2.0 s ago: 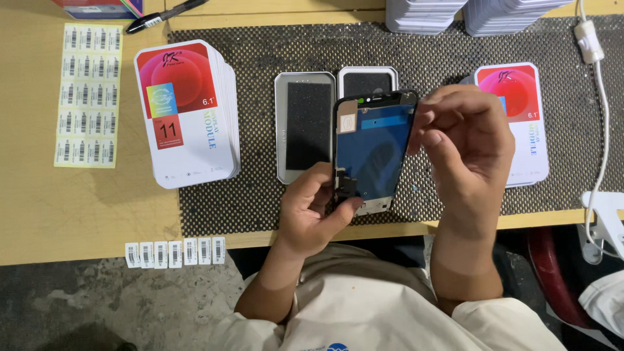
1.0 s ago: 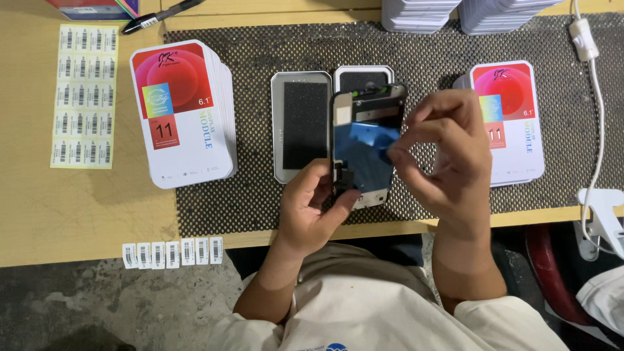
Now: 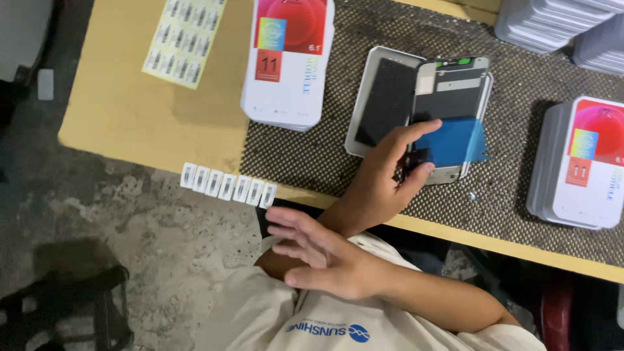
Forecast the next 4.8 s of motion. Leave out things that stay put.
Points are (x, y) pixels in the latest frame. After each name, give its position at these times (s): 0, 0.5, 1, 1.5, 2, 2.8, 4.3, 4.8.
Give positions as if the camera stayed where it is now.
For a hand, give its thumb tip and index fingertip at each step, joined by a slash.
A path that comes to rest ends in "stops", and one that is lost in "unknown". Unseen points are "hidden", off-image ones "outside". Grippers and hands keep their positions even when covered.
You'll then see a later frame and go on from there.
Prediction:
phone screen with blue backing film: (447, 120) (452, 123) (457, 139) (461, 145) (453, 146) (458, 151) (457, 113) (461, 112)
small white barcode sticker: (268, 196) (270, 197) (456, 191) (475, 145) (457, 139) (464, 143) hidden hidden
left hand: (430, 165)/(435, 127) (431, 169)/(441, 131) (431, 183)/(446, 148) (440, 188)/(452, 159) (433, 188)/(437, 144) (436, 194)/(423, 121) (438, 159)/(437, 114) (447, 157)/(443, 119)
right hand: (291, 278)/(275, 214) (276, 253)/(268, 202) (477, 208)/(459, 204) (465, 141)/(488, 135) (514, 153)/(558, 135) (489, 190)/(478, 165) (470, 161)/(503, 122) (441, 171)/(459, 131)

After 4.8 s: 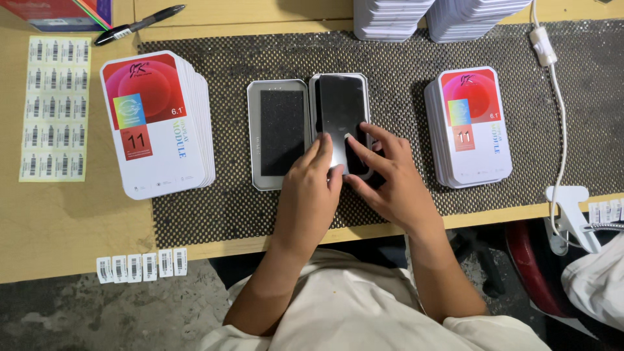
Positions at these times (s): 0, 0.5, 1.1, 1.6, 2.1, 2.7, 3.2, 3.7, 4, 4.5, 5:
red and white display module box: (312, 132) (311, 132) (339, 123) (342, 129) (348, 133) (360, 138) (497, 117) (486, 123) stops
red and white display module box: (153, 124) (153, 124) (153, 124) (153, 124) (153, 124) (153, 124) (158, 128) (216, 134) (333, 138) (331, 144) (309, 136)
left hand: (343, 167)/(327, 133) (302, 186)/(256, 142) (335, 181)/(327, 149) (340, 187)/(331, 153) (352, 210)/(350, 168) (270, 214)/(269, 202) (217, 166)/(170, 158) (264, 187)/(218, 164) (359, 183)/(327, 144) (353, 178)/(324, 139) (282, 164)/(284, 141)
right hand: (347, 178)/(347, 139) (347, 179)/(357, 131) (358, 179)/(370, 123) (357, 189)/(359, 136) (352, 161)/(359, 122) (324, 154)/(322, 109) (452, 119)/(488, 74) (443, 130)/(475, 85) (372, 181)/(374, 132) (363, 179)/(376, 133) (355, 175)/(365, 121)

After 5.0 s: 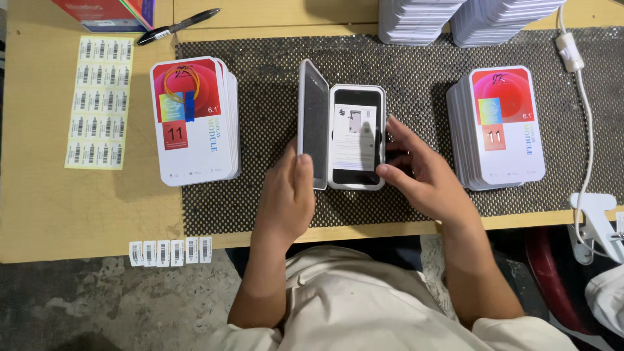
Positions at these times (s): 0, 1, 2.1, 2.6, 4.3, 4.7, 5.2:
phone screen with blue backing film: (356, 137) (357, 135) (400, 142) (376, 149) (338, 117) (349, 118) (366, 125)
left hand: (306, 158)/(307, 137) (369, 189)/(355, 149) (384, 225)/(368, 155) (364, 210)/(367, 206) (351, 183)/(345, 186) (353, 185)/(341, 191) (350, 189)/(354, 189)
right hand: (376, 172)/(387, 120) (379, 93)/(381, 88) (446, 107)/(435, 83) (404, 93)/(400, 84) (471, 246)/(470, 265) (504, 197)/(497, 194) (433, 207)/(439, 184)

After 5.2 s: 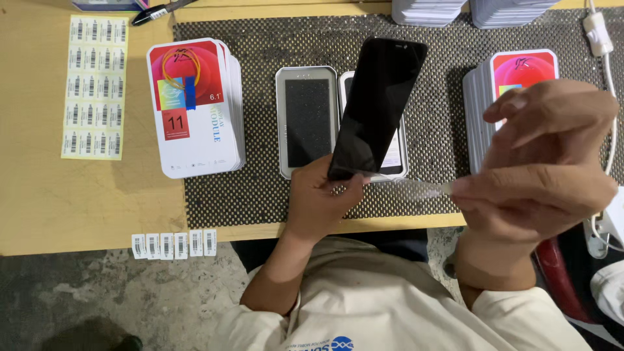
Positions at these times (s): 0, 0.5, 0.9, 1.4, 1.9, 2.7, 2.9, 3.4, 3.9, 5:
phone screen with blue backing film: (377, 109) (390, 124) (379, 120) (397, 130) (380, 115) (382, 115) (379, 119) (383, 116) (377, 125) (369, 122)
left hand: (360, 177)/(363, 177) (365, 193)/(368, 186) (364, 190)/(359, 188) (372, 202)/(370, 198) (372, 192)/(365, 191) (354, 169)/(348, 144) (349, 170)/(350, 158) (351, 173)/(354, 147) (340, 166)/(349, 162) (326, 158)/(341, 141)
right hand: (456, 198)/(462, 173) (452, 82)/(460, 72) (394, 210)/(370, 189) (470, 113)/(449, 62) (399, 174)/(396, 163) (367, 177)/(373, 170) (361, 183)/(369, 176) (368, 182)/(376, 171) stops

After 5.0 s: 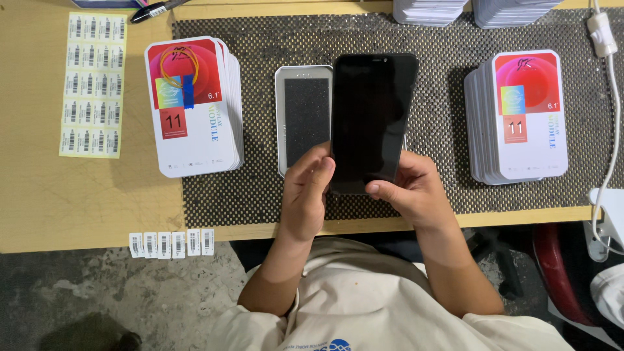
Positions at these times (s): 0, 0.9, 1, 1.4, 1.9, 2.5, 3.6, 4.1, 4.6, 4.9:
phone screen with blue backing film: (371, 124) (357, 140) (356, 141) (374, 124) (346, 127) (367, 138) (383, 128) (384, 129) (389, 129) (393, 129)
left hand: (328, 159)/(343, 143) (328, 139)/(337, 145) (323, 135)/(336, 141) (338, 164)/(314, 103) (339, 159)/(345, 123) (344, 163)/(345, 121) (348, 168)/(316, 122) (337, 164)/(317, 120) (356, 169)/(324, 124) (356, 176)/(335, 127)
right hand: (367, 186)/(374, 172) (359, 202)/(361, 186) (361, 202)/(363, 186) (365, 185)/(372, 170) (371, 182)/(395, 120) (378, 161)/(378, 133) (381, 156)/(399, 129) (376, 157)/(399, 128) (369, 166)/(403, 121) (374, 161)/(408, 122)

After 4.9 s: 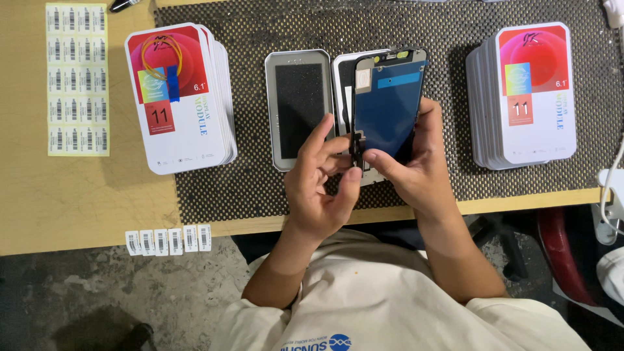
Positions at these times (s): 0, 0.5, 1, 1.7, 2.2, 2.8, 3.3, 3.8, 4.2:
phone screen with blue backing film: (387, 117) (385, 127) (376, 153) (378, 154) (366, 136) (351, 131) (338, 128) (341, 127) (354, 132)
small white barcode sticker: (204, 238) (204, 238) (204, 238) (204, 238) (204, 238) (204, 238) (204, 238) (198, 237) (330, 265)
left hand: (350, 168)/(326, 118) (361, 176)/(331, 124) (374, 194)/(352, 136) (374, 193)/(355, 142) (356, 174)/(317, 119) (348, 174)/(334, 137) (339, 164)/(327, 130) (341, 165)/(328, 130) (349, 175)/(341, 138)
right hand: (369, 151)/(404, 109) (404, 134)/(402, 137) (449, 117)/(433, 107) (444, 120)/(436, 112) (389, 163)/(400, 154) (378, 226)/(384, 214) (226, 321)/(200, 257) (215, 290)/(197, 246) (343, 285)/(331, 265)

